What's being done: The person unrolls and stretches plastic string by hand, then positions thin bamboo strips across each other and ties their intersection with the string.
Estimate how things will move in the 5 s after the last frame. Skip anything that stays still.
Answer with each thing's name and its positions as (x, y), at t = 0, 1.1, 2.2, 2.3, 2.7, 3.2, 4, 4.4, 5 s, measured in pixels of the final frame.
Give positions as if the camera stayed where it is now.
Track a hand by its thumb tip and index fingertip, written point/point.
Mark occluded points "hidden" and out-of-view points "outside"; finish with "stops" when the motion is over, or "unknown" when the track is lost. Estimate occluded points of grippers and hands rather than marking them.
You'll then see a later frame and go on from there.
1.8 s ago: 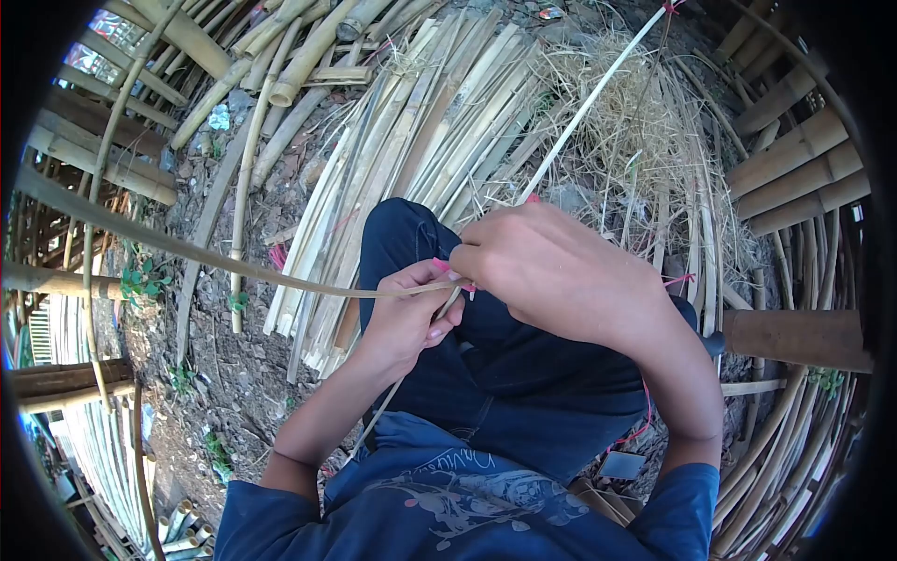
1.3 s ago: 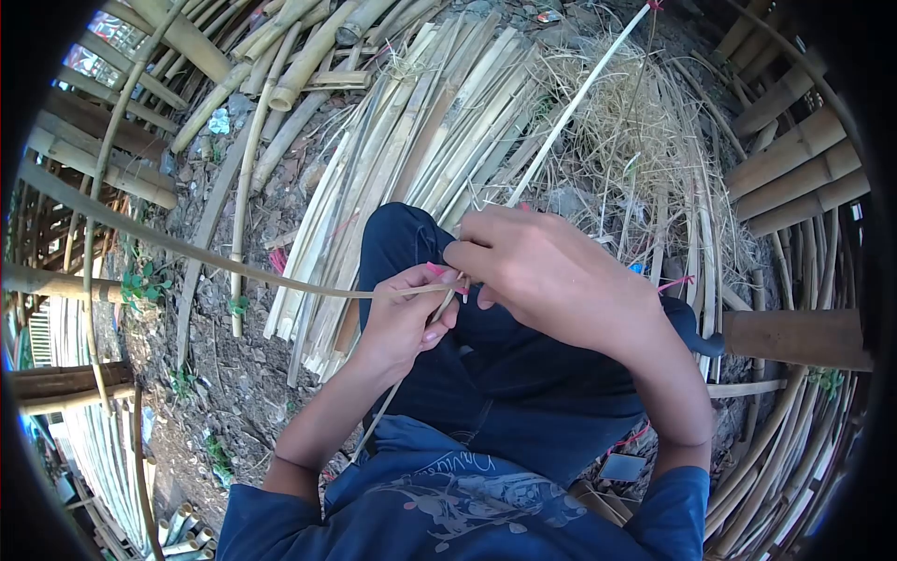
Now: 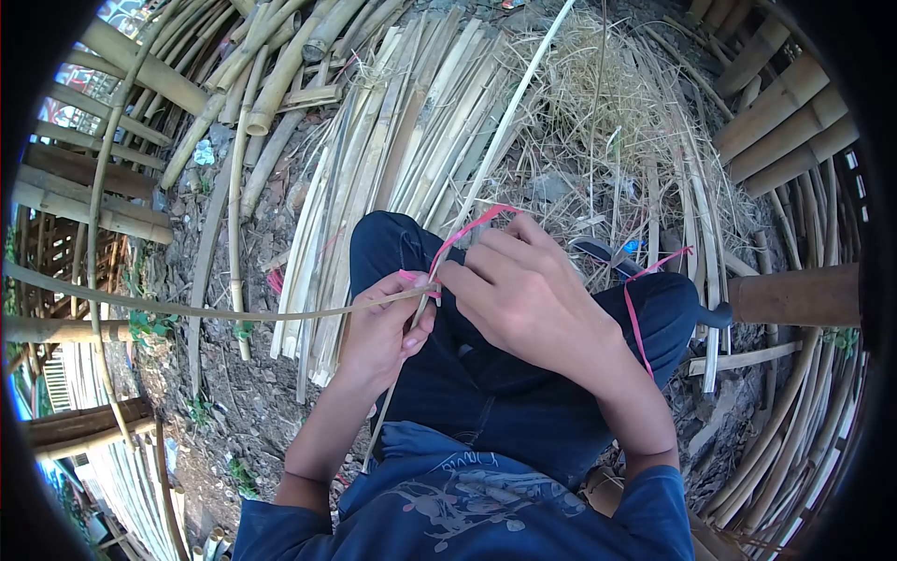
thin bamboo strip frame: (478, 180) (488, 179) (442, 172) (421, 168) (379, 159) (391, 161) (437, 169) (460, 172) (471, 178)
pink plastic string: (476, 223) (495, 224) (518, 283) (503, 267) (500, 288) (507, 279) (563, 336) (587, 371) (606, 368)
left hand: (420, 276)/(434, 286) (422, 285)/(436, 284) (396, 269)/(408, 271) (384, 262)/(399, 265) (351, 249)/(363, 263) (365, 259)/(372, 273) (393, 273)/(408, 282) (409, 276)/(423, 279) (419, 278)/(433, 284)
right hand: (469, 297)/(459, 277) (456, 281)/(447, 272) (733, 308)/(730, 305) (744, 321)/(741, 319) (761, 367)/(758, 368) (752, 381)/(758, 389) (436, 288)/(438, 270) (466, 307)/(471, 301) (502, 290)/(507, 288)

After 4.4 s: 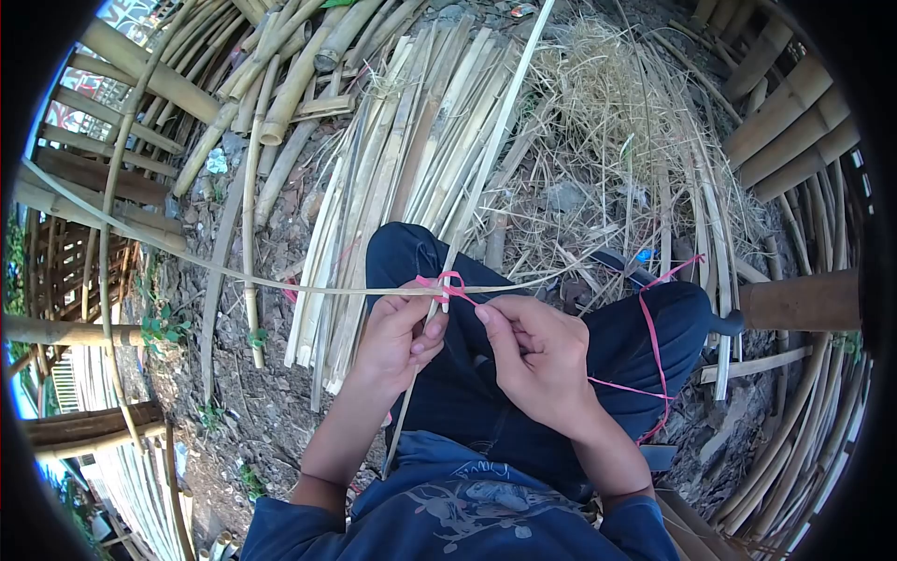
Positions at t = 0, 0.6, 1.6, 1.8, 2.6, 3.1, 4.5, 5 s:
thin bamboo strip frame: (478, 187) (489, 192) (499, 202) (500, 204) (514, 188) (514, 192) (527, 198) (548, 233)
pink plastic string: (603, 383) (621, 379) (583, 373) (587, 369) (596, 385) (578, 311) (575, 316) (578, 321)
left hand: (429, 290)/(442, 292) (438, 292)/(452, 297) (450, 299)/(459, 293) (451, 303)/(461, 299) (470, 309)/(472, 282) (471, 307)/(476, 297) (477, 306)/(481, 298) (487, 338)/(489, 315)
right hand: (485, 321)/(491, 315) (520, 304)/(526, 302) (462, 377)/(459, 348) (465, 364)/(468, 346) (506, 327)/(505, 319) (493, 352)/(515, 342) (493, 331)/(494, 330) (478, 360)/(485, 338)

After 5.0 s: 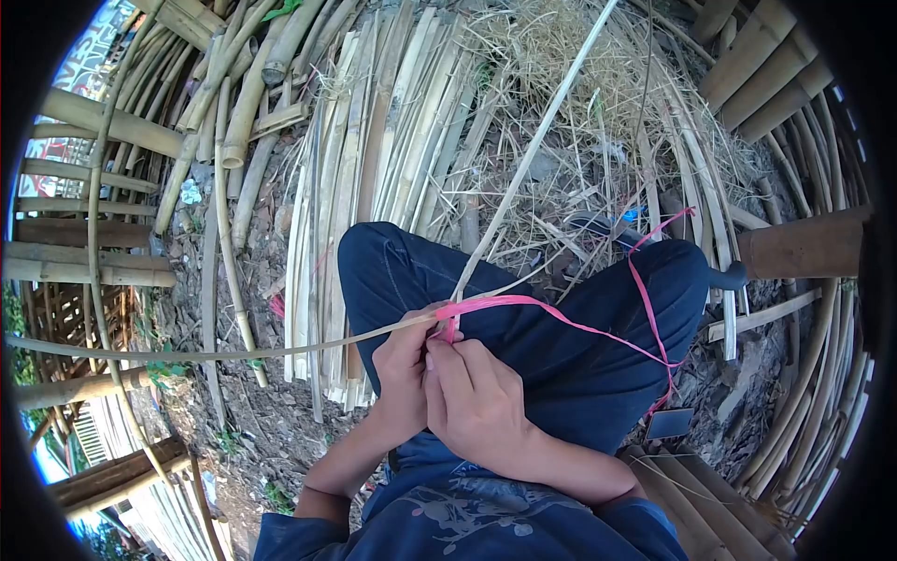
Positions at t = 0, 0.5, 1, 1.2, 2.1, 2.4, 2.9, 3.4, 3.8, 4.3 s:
thin bamboo strip frame: (500, 213) (505, 232) (481, 242) (544, 253) (454, 207) (480, 223) (516, 237) (466, 223) (446, 196) (457, 188)
pink plastic string: (547, 307) (515, 347) (470, 403) (503, 390) (581, 320) (561, 311) (573, 299) (560, 284) (553, 289) (555, 292)
left hand: (449, 338)/(448, 314) (445, 348)/(444, 321) (428, 355)/(434, 334) (421, 368)/(428, 352) (400, 335)/(423, 320) (407, 349)/(421, 315) (412, 358)/(421, 355) (409, 335)/(417, 330) (396, 320)/(405, 318) (409, 307)/(411, 309)
right hand: (439, 364)/(441, 342) (489, 366)/(514, 336) (466, 419)/(480, 405) (514, 391)/(521, 381) (455, 279)/(465, 279) (413, 294)/(426, 289) (435, 304)/(450, 269) (451, 338)/(473, 283) (434, 348)/(434, 337) (424, 368)/(420, 354)

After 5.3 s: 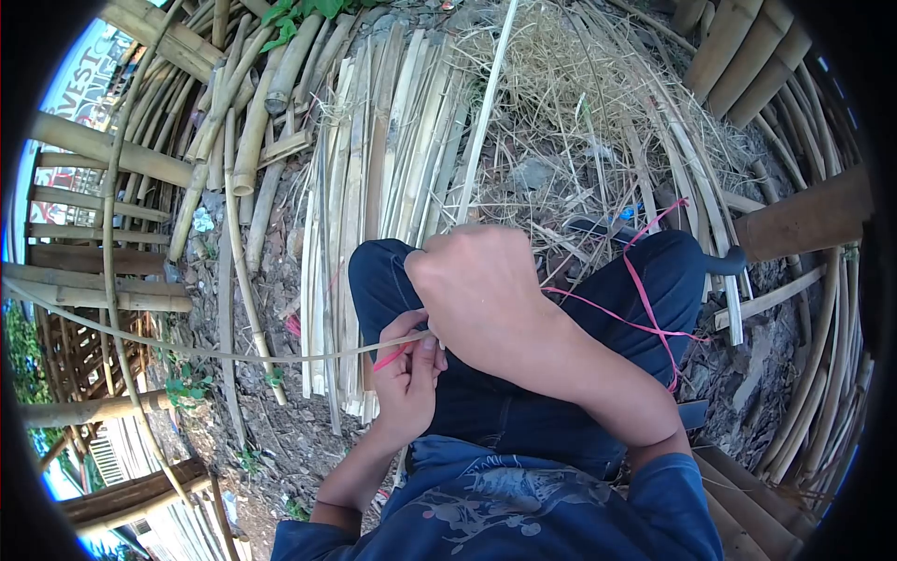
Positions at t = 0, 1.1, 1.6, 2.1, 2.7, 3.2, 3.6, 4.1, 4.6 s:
thin bamboo strip frame: (464, 208) (473, 217) (463, 206) (364, 171) (429, 186) (442, 199) (445, 196) (448, 196) (452, 192)
pink plastic string: (572, 295) (578, 303) (523, 323) (537, 292) (552, 215) (570, 249) (578, 246) (579, 255) (584, 314)
left hand: (430, 338)/(422, 310) (432, 332)/(439, 316) (421, 316)/(431, 303) (363, 277)/(374, 269) (405, 313)/(417, 296) (414, 323)/(426, 308) (442, 334)/(428, 309) (435, 328)/(431, 313) (434, 317)/(430, 303)
right hand: (442, 298)/(442, 282) (464, 308)/(465, 275) (541, 349)/(552, 299) (788, 338)/(793, 319) (444, 257)/(434, 232) (451, 265)/(447, 260) (458, 261)/(457, 264) (464, 264)/(464, 262) (466, 335)/(464, 338)

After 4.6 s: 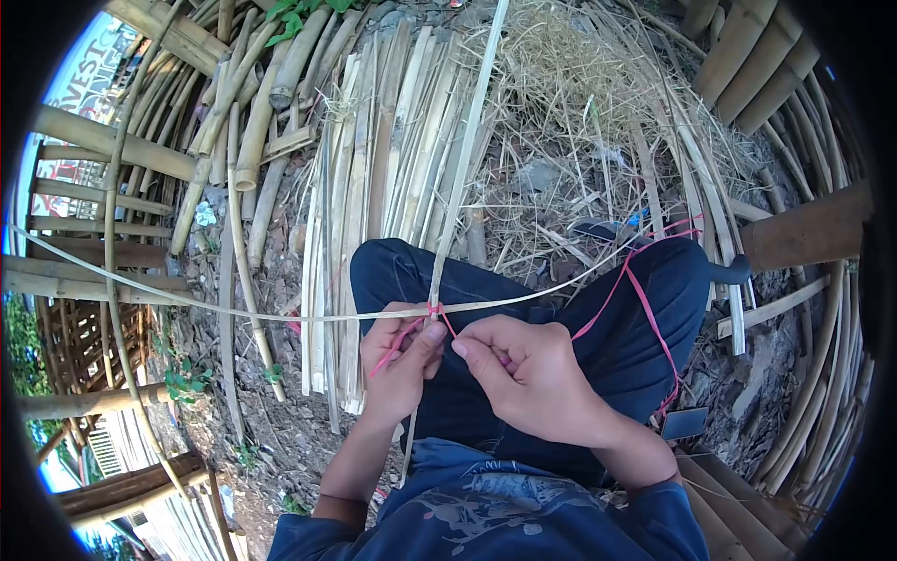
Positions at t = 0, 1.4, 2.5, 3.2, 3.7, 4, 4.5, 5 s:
thin bamboo strip frame: (457, 195) (474, 199) (476, 206) (479, 198) (473, 198) (473, 198) (472, 184) (553, 199)
pink plastic string: (589, 325) (558, 353) (559, 327) (564, 333) (562, 335) (554, 341) (496, 398) (561, 320)
left hand: (436, 323)/(432, 309) (439, 321)/(456, 310) (434, 321)/(470, 325) (439, 322)/(469, 333) (440, 319)/(451, 354) (440, 322)/(450, 351) (424, 320)/(445, 311) (463, 318)/(463, 291)
right hand: (468, 344)/(467, 347) (443, 377)/(442, 366) (478, 320)/(462, 291) (473, 317)/(433, 294) (461, 325)/(426, 307) (463, 321)/(444, 315) (496, 292)/(485, 305) (490, 282)/(491, 296)

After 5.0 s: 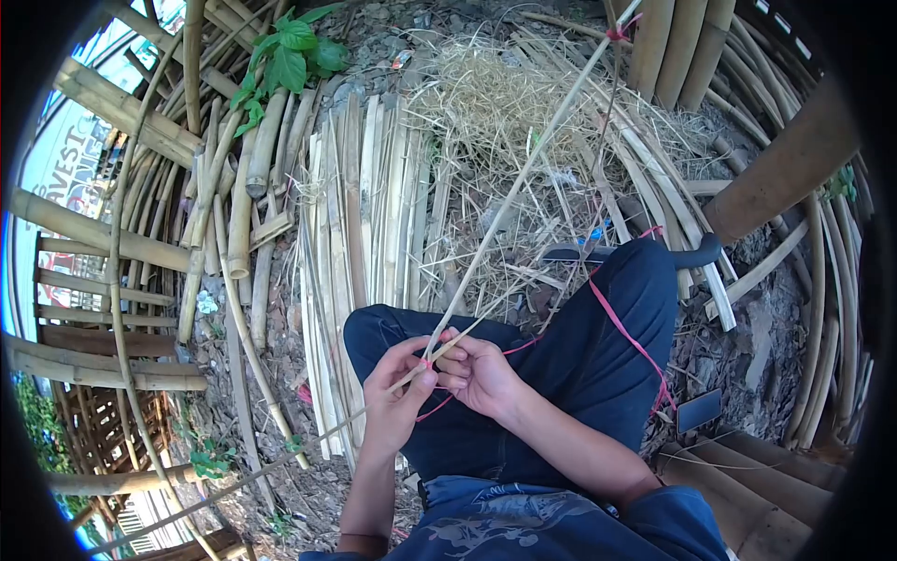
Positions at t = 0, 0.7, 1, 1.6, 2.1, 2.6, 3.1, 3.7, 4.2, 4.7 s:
thin bamboo strip frame: (484, 245) (334, 210) (335, 217) (337, 217) (339, 212) (325, 233) (375, 219) (384, 219) (385, 213) (404, 220)
pink plastic string: (520, 348) (442, 432) (448, 435) (439, 389) (447, 436) (474, 293) (539, 338) (560, 357) (570, 359) (574, 357)
left hand: (425, 363)/(424, 341) (357, 342)/(375, 344) (366, 348)/(379, 360) (368, 350)/(377, 354) (370, 358)/(381, 361) (356, 357)/(371, 359) (376, 350)/(397, 353) (390, 366)/(403, 356) (391, 365)/(403, 354) (397, 366)/(409, 352)
right hand: (454, 328)/(456, 340) (428, 321)/(418, 330) (430, 321)/(421, 331) (459, 336)/(455, 340) (402, 351)/(413, 354) (558, 231)/(542, 267) (759, 279)/(754, 305) (824, 312)/(808, 335) (827, 318)/(811, 345) (827, 312)/(813, 342)

